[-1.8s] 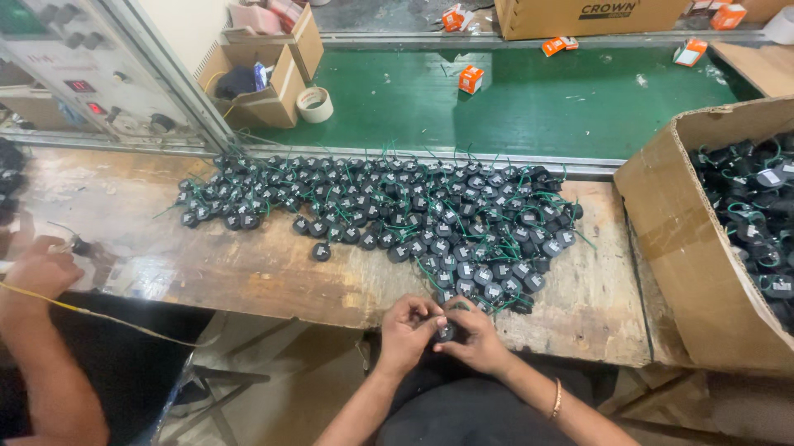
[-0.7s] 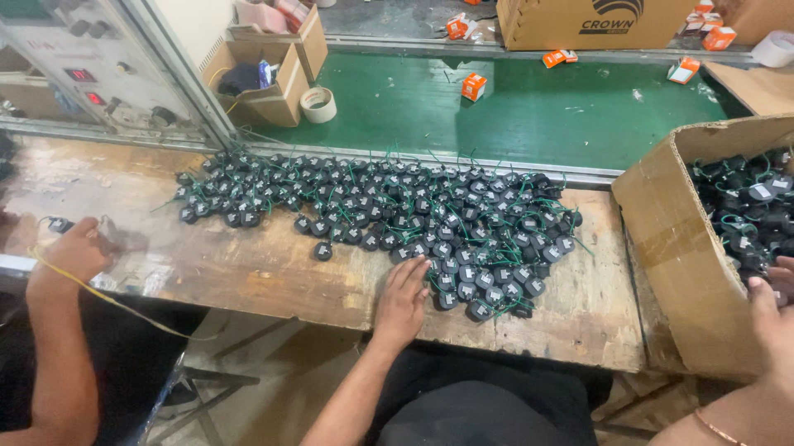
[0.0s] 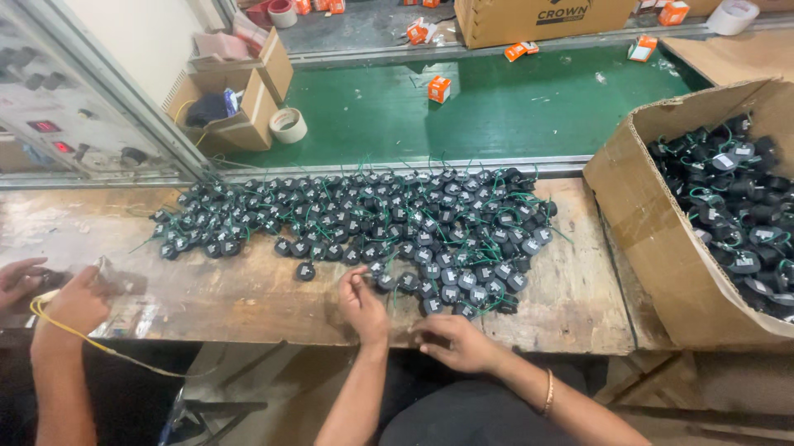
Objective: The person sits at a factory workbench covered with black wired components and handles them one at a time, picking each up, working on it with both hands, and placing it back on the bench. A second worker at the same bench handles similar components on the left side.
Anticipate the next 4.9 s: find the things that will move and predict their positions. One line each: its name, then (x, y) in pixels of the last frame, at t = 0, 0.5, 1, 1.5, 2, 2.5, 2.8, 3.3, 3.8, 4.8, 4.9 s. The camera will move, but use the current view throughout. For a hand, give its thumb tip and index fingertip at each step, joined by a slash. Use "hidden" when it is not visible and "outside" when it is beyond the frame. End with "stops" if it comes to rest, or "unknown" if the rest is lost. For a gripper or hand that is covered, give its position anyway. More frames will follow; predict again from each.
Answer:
black round component with green wire: (383, 282) (430, 329) (433, 330) (442, 338) (440, 336) (442, 337) (441, 340) stops
black round component with green wire: (407, 282) (407, 282) (407, 282) (407, 282) (397, 270) stops
left hand: (356, 274)/(362, 267) (427, 306)/(432, 303) (435, 325)/(421, 321) (389, 303)/(395, 288) (388, 283)/(386, 261) (391, 278)/(375, 258) (467, 413)/(509, 406) (472, 410)/(506, 399) (150, 300)/(158, 292) (402, 282)/(394, 273) (379, 281)/(369, 266)
right hand: (424, 346)/(412, 328) (430, 347)/(427, 322) (429, 346)/(427, 325) (434, 345)/(419, 327) (429, 345)/(420, 333) (432, 348)/(423, 338) (435, 344)/(426, 335) (435, 350)/(425, 339) stops

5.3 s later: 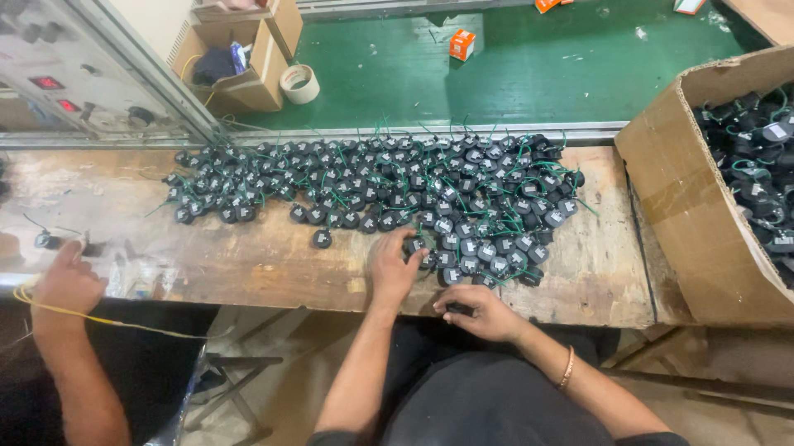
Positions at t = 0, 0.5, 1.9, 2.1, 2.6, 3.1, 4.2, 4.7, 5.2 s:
black round component with green wire: (413, 247) (437, 293) (458, 312) (460, 308) (470, 294) hidden hidden hidden hidden
black round component with green wire: (428, 260) (428, 260) (428, 260) (434, 264) (411, 261) (459, 302) (736, 283) hidden hidden
black round component with green wire: hidden hidden hidden hidden hidden hidden hidden (395, 246) (463, 302)
left hand: (426, 251)/(410, 231) (430, 284)/(434, 272) (410, 260)/(403, 230) (425, 267)/(417, 240) (407, 270)/(398, 269) (446, 299)/(446, 290) (429, 275)/(446, 253) (375, 242)/(373, 236) (448, 290)/(452, 283)
right hand: (447, 318)/(439, 308) (452, 318)/(451, 268) (452, 321)/(439, 293) (450, 317)/(437, 301) (453, 311)/(451, 278) (459, 320)/(456, 292) (674, 256)/(700, 254) (639, 245)/(647, 235) (443, 317)/(446, 301)

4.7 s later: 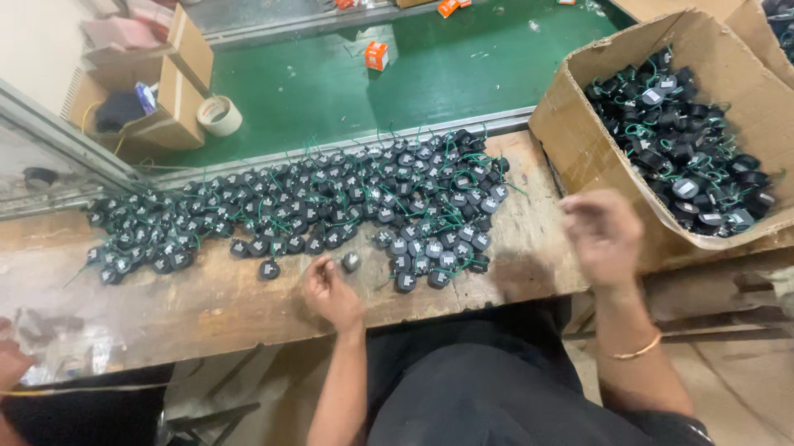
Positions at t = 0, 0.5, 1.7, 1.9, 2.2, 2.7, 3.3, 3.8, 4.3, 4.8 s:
black round component with green wire: (351, 261) (425, 302) (440, 303) (430, 311) (432, 302) hidden hidden hidden hidden hidden
black round component with green wire: hidden (402, 264) (402, 264) (405, 264) (359, 277) (433, 306) (435, 308) (440, 305) hidden hidden
black round component with green wire: (404, 282) (404, 282) (404, 282) (404, 282) (404, 282) (404, 282) (404, 282) (358, 280) (429, 318) (424, 323)
left hand: (330, 261)/(327, 256) (408, 293)/(410, 286) (377, 288)/(374, 277) (397, 294)/(402, 276) (352, 270)/(349, 259) (419, 303)/(422, 294) (389, 290)/(384, 278) (365, 285)/(358, 270) (425, 305)/(427, 299) (418, 314)/(399, 314)
right hand: (569, 216)/(573, 205) (410, 322)/(411, 304) (423, 314)/(426, 300) (424, 318)/(417, 304) (428, 311)/(415, 298) (424, 324)/(421, 302) (422, 324)/(418, 302) (424, 323)/(425, 311) (420, 339)/(416, 312) (414, 343)/(412, 321)

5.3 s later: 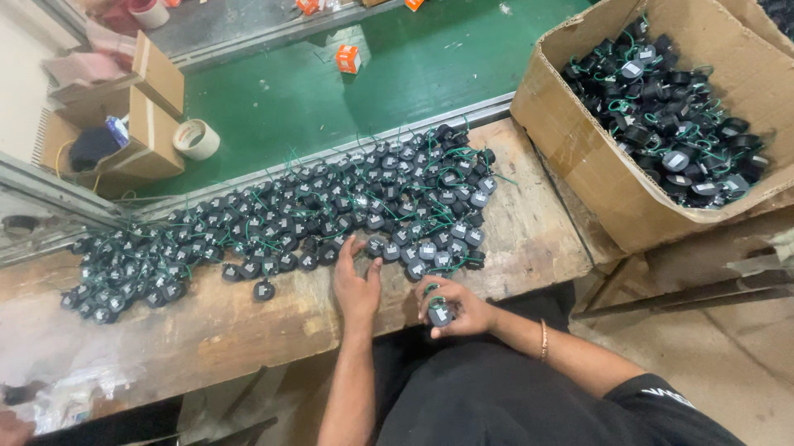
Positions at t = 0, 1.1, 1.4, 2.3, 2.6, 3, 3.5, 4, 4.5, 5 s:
black round component with green wire: (440, 313) (451, 310) (448, 314) (492, 286) (681, 209) (700, 9) hidden hidden hidden hidden
black round component with green wire: (375, 247) (432, 313) (428, 316) (476, 283) (657, 190) (670, 8) hidden hidden hidden hidden
black round component with green wire: hidden (327, 256) (327, 256) (327, 256) (327, 256) (336, 259) (330, 283) (413, 299) (407, 322) (410, 309)
left hand: (379, 262)/(352, 239) (421, 294)/(423, 290) (419, 321)/(411, 315) (322, 282)/(288, 272) (342, 274)/(326, 253) (328, 273)/(324, 255) (322, 276)/(316, 265) (406, 284)/(404, 278) (407, 301)/(398, 299) (410, 304)/(400, 294)
right hand: (432, 340)/(426, 319) (432, 334)/(421, 305) (429, 338)/(419, 317) (491, 303)/(458, 271) (638, 209)/(637, 175) (646, 27)/(652, 9) outside (405, 316)/(396, 300) (416, 337)/(405, 307) (415, 323)/(402, 266)

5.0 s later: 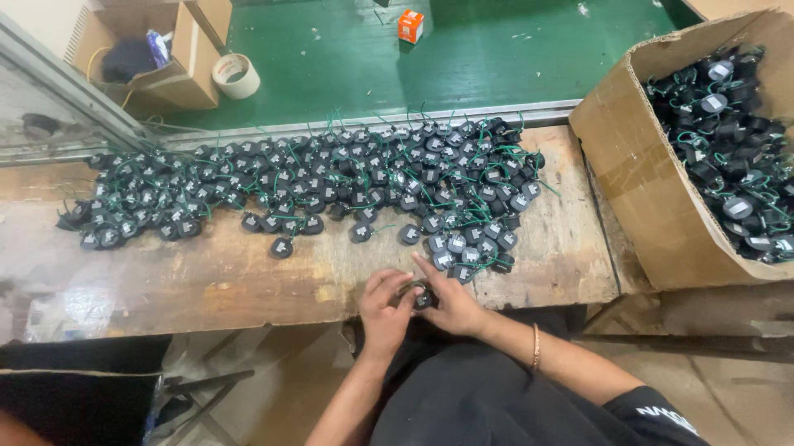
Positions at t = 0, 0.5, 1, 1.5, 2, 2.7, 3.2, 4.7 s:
black round component with green wire: (409, 234) (409, 234) (409, 234) (409, 234) (415, 260) (422, 296) (416, 307) hidden
left hand: (417, 291)/(409, 279) (404, 291)/(387, 286) (289, 199)/(260, 183) (390, 233)/(379, 218) (375, 295)/(379, 284) (416, 275)/(416, 268) (404, 291)/(389, 294) (404, 284)/(402, 273)
right hand: (417, 311)/(417, 252) (416, 315)/(410, 284) (418, 308)/(408, 295) (409, 315)/(404, 304) (409, 314)/(403, 302) (418, 307)/(406, 281) (407, 314)/(401, 294) (395, 312)/(391, 290)

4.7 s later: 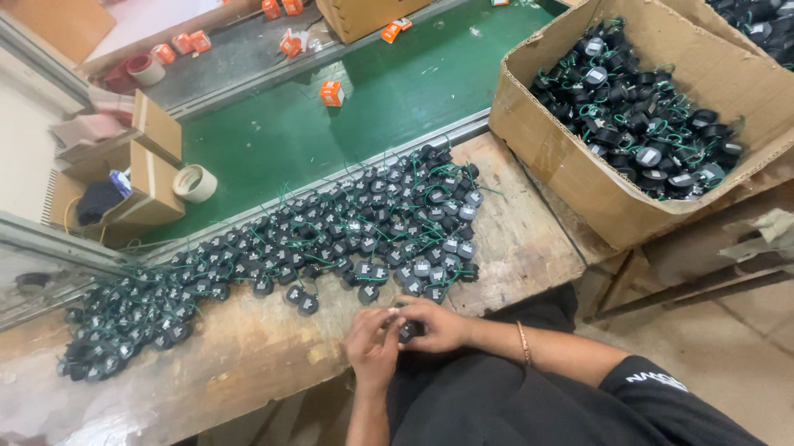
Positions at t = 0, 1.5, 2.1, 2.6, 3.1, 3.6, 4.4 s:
black round component with green wire: (306, 305) (306, 305) (306, 305) (306, 305) (306, 305) (313, 288) (399, 326)
black round component with green wire: (408, 330) (418, 324) (418, 334) (523, 328) (637, 0) hidden hidden
black round component with green wire: hidden (372, 339) (399, 337) (497, 337) (617, 11) hidden hidden
left hand: (399, 319)/(392, 310) (366, 329)/(361, 321) (396, 334)/(381, 336) (294, 330)/(282, 327) (311, 316)/(292, 310) (346, 305)/(303, 281) (395, 310)/(389, 305)
right hand: (399, 350)/(389, 329) (403, 351)/(387, 310) (401, 359)/(391, 333) (511, 358)/(488, 339) (600, 20)/outside outside (397, 339)/(385, 329)

